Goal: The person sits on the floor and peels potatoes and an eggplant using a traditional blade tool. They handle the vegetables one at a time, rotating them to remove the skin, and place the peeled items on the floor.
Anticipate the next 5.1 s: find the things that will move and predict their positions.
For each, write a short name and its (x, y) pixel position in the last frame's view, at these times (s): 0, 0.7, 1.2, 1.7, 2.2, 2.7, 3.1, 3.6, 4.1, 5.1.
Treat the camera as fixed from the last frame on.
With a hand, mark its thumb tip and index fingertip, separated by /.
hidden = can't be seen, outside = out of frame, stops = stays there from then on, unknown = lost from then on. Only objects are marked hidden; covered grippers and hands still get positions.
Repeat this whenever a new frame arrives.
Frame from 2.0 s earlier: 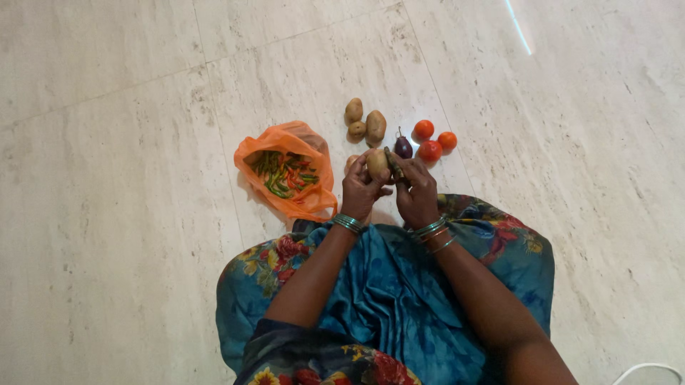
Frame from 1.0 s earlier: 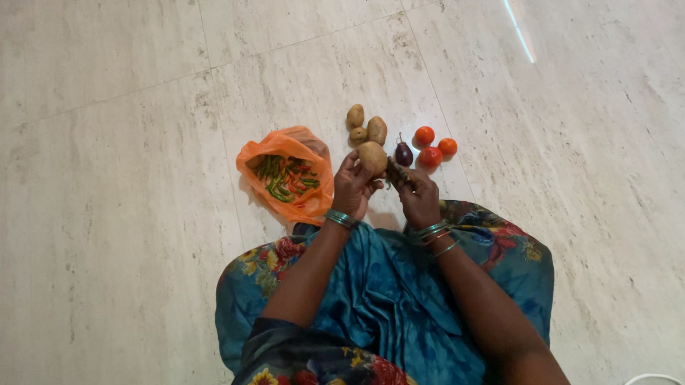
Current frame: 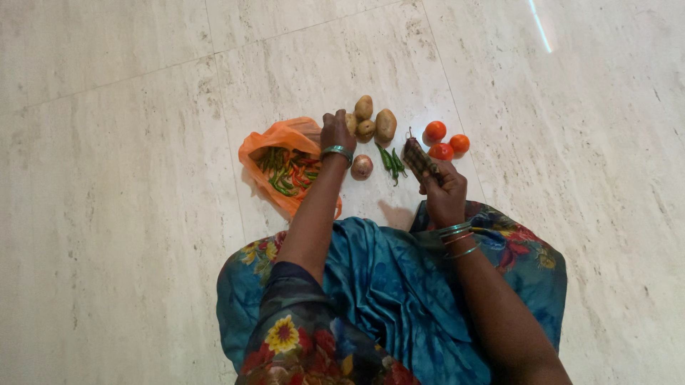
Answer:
dark patterned peeling tool: (421, 163) (422, 165) (418, 164) (421, 163) (419, 162) (398, 182) (396, 179) stops
small purple eggplant: hidden hidden hidden hidden (342, 181) (391, 189) (389, 186) (386, 180) stops
left hand: (352, 133)/(345, 112) (289, 165)/(286, 160) (316, 157)/(302, 136) (318, 176)/(303, 160) (356, 188)/(347, 174) (394, 186)/(395, 174) (388, 181)/(391, 168) (386, 178)/(387, 167) (385, 174)/(386, 161) (385, 172)/(387, 160)
right hand: (424, 173)/(421, 160) (425, 172)/(422, 163) (423, 174)/(421, 168) (425, 171)/(422, 161) (421, 172)/(420, 159) (404, 190)/(394, 169) (405, 192)/(395, 168) (405, 193)/(395, 168) (404, 191)/(395, 166) (399, 191)/(391, 164)

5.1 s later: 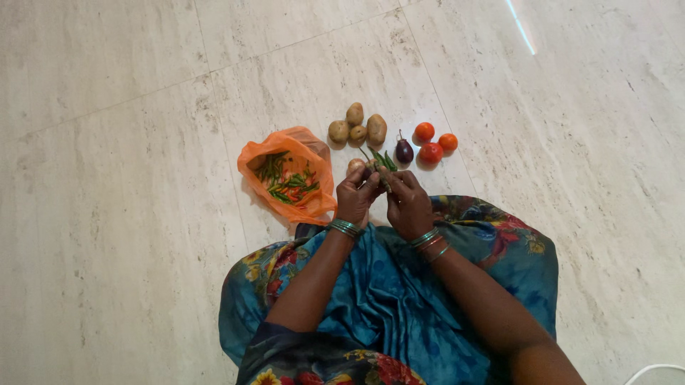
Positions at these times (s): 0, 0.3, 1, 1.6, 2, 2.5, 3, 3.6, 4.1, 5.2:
left hand: (377, 174)/(378, 163) (380, 179)/(376, 165) (374, 176)/(373, 167) (382, 183)/(380, 173) (379, 181)/(378, 170) (383, 185)/(381, 174) (380, 184)/(377, 174) (376, 183)/(374, 172) (379, 183)/(377, 169) (382, 188)/(377, 172)

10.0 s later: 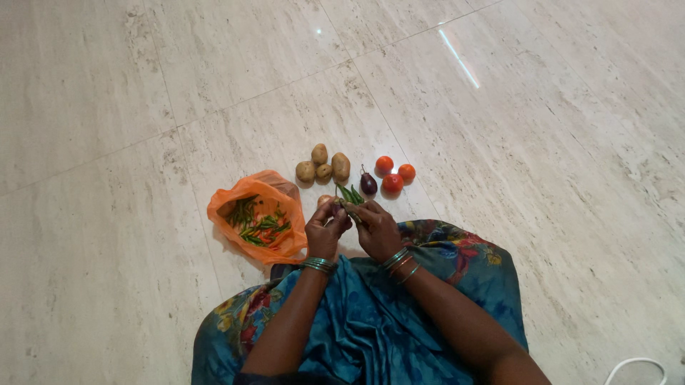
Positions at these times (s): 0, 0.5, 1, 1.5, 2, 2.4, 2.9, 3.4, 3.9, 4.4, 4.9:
dark patterned peeling tool: (351, 211) (351, 209) (355, 208) (356, 209) (358, 209) (354, 208) (352, 206) (355, 204) (361, 199) (362, 197) (355, 200)
small purple eggplant: (341, 213) (341, 212) (346, 212) (347, 212) (348, 213) (346, 212) (345, 210) (347, 208) (353, 204) (358, 206) (349, 204)
left hand: (343, 210)/(339, 198) (344, 210)/(342, 201) (347, 213)/(342, 201) (347, 213)/(342, 202) (350, 215)/(344, 202) (349, 214)/(345, 202) (346, 211)/(341, 198) (349, 208)/(345, 196) (351, 207)/(348, 192) (356, 209)/(353, 191) (350, 204)/(345, 190)
right hand: (356, 218)/(345, 203) (358, 219)/(348, 202) (360, 217)/(349, 199) (361, 217)/(351, 198) (360, 216)/(354, 198) (359, 219)/(350, 199) (360, 217)/(349, 197) (361, 212)/(351, 195) (364, 204)/(358, 190) (367, 203)/(359, 186) (358, 212)/(348, 192)

